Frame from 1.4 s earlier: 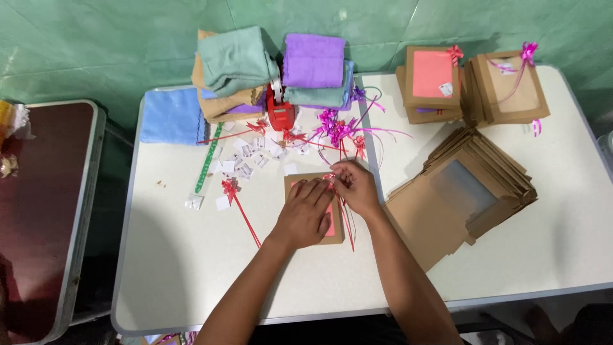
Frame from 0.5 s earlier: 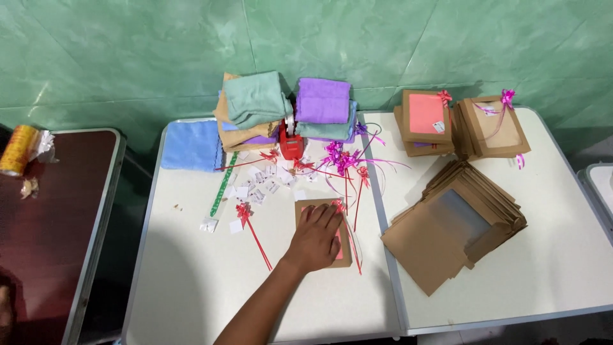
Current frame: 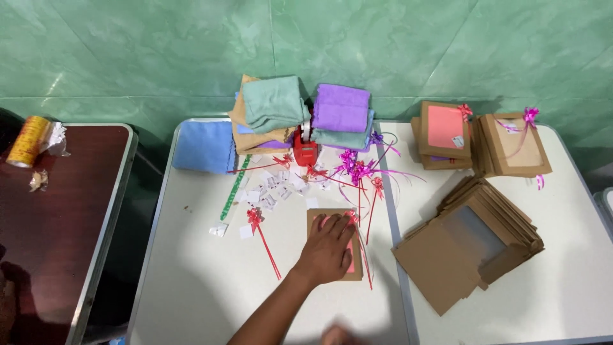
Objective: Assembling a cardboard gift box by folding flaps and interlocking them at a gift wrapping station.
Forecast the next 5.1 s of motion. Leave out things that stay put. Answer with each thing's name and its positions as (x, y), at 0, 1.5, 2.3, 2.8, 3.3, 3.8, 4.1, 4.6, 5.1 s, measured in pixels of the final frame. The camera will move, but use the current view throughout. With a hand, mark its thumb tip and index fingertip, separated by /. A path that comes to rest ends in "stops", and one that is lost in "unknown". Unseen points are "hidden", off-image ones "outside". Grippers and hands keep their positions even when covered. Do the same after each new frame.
left hand: (349, 252)/(353, 231) (347, 249)/(352, 233) (348, 255)/(345, 248) (344, 257)/(353, 236) (341, 257)/(352, 236) (339, 257)/(352, 238) (341, 256)/(342, 251) (345, 251)/(351, 231) (346, 251)/(351, 231)
right hand: outside/(358, 339) (309, 154)/(306, 157) (305, 155)/(304, 161) (302, 156)/(303, 160) (303, 156)/(302, 160) (304, 157)/(304, 161) (306, 158)/(305, 162) (305, 162)/(305, 158) (332, 184)/(332, 178)

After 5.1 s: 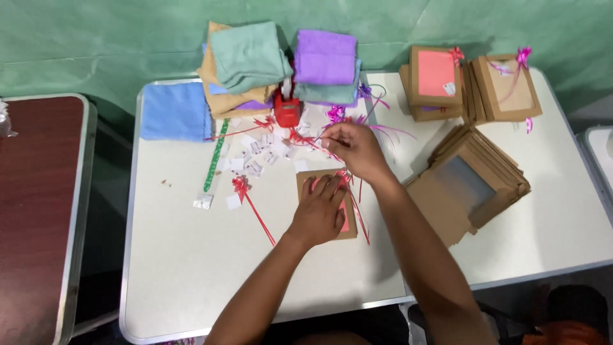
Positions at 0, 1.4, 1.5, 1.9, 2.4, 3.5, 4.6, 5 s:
cardboard gift box with pink contents: (327, 204) (327, 204) (327, 204) (327, 204) (327, 204) (327, 204) (333, 204) (403, 160)
red ribbon bow: (345, 177) (343, 184) (343, 183) (343, 182) (343, 179) (343, 177) (349, 170) (427, 127)
left hand: (341, 212)/(344, 192) (339, 211)/(344, 194) (339, 211)/(345, 193) (339, 211)/(345, 194) (338, 212)/(346, 196) (344, 212)/(346, 192) (321, 218)/(303, 192) (316, 221)/(316, 206)
right hand: (323, 143)/(322, 137) (340, 173)/(321, 156) (341, 173)/(320, 157) (340, 171)/(323, 159) (337, 172)/(329, 165) (339, 167)/(336, 164) (357, 232)/(369, 207) (427, 193)/(440, 174)

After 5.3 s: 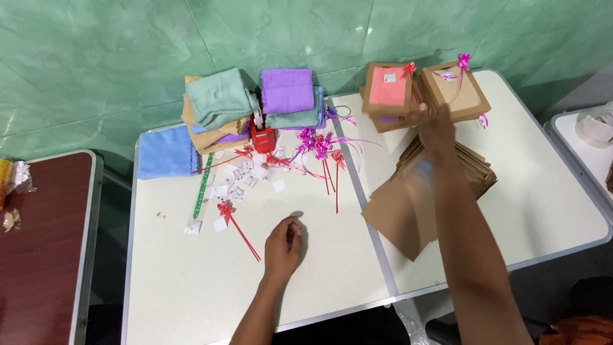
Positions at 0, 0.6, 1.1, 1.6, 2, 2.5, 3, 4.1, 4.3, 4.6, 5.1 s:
unfolded cardboard box with window: (421, 196) (424, 198) (430, 192) (443, 187) (432, 190) (377, 208) (307, 237) (304, 221) (308, 225) stops
left hand: (299, 232)/(297, 220) (299, 233)/(300, 224) (298, 232)/(300, 224) (296, 235)/(301, 225) (296, 235)/(301, 224) (288, 235)/(303, 226) (275, 223)/(274, 207) (254, 191)/(257, 178) (255, 195)/(259, 182) (273, 190)/(262, 177) (263, 184)/(263, 179)
right hand: (422, 101)/(441, 104) (367, 230)/(392, 190) (408, 210)/(408, 204) (461, 192)/(465, 183) (441, 221)/(442, 217) (393, 253)/(383, 243) (328, 283)/(316, 282) (337, 168)/(331, 169) (339, 169)/(334, 174) stops

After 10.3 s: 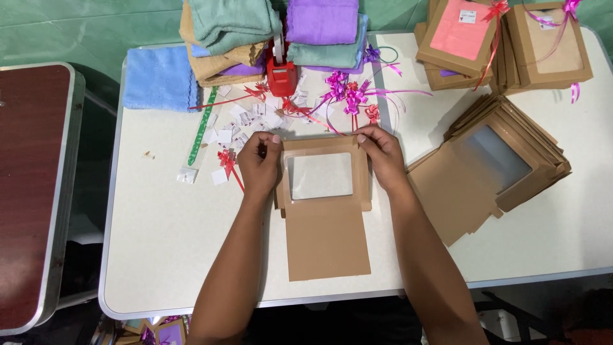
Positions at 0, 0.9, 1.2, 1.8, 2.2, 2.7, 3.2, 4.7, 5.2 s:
left hand: (274, 135)/(277, 142) (277, 145)/(281, 135) (286, 149)/(283, 137) (290, 148)/(285, 144) (293, 151)/(287, 146) (289, 151)/(285, 140) (274, 143)/(278, 135) (295, 153)/(293, 151) (303, 159)/(299, 156)
right hand: (359, 136)/(352, 133) (357, 136)/(353, 130) (353, 140)/(354, 131) (348, 152)/(354, 136) (349, 149)/(353, 137) (353, 147)/(351, 132) (358, 143)/(357, 129) (348, 149)/(345, 143) (346, 152)/(344, 150)

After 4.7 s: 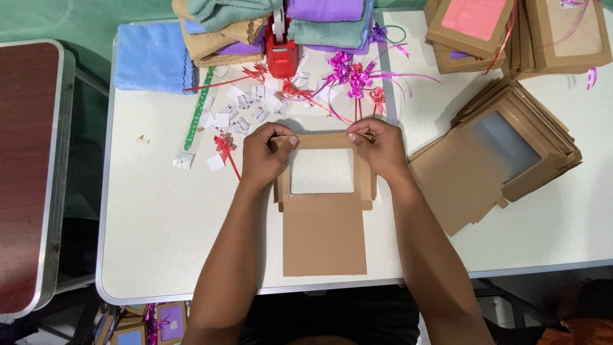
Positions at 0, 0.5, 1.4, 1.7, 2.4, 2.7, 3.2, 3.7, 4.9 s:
left hand: (295, 139)/(293, 137) (303, 146)/(298, 142) (306, 151)/(307, 152) (302, 150)/(306, 154) (305, 150)/(306, 153) (308, 152)/(309, 152) stops
right hand: (350, 136)/(347, 129) (348, 139)/(346, 137) (332, 153)/(329, 150) (330, 152)/(332, 156) (337, 153)/(337, 150) (337, 150)/(335, 150) (340, 148)/(336, 144) stops

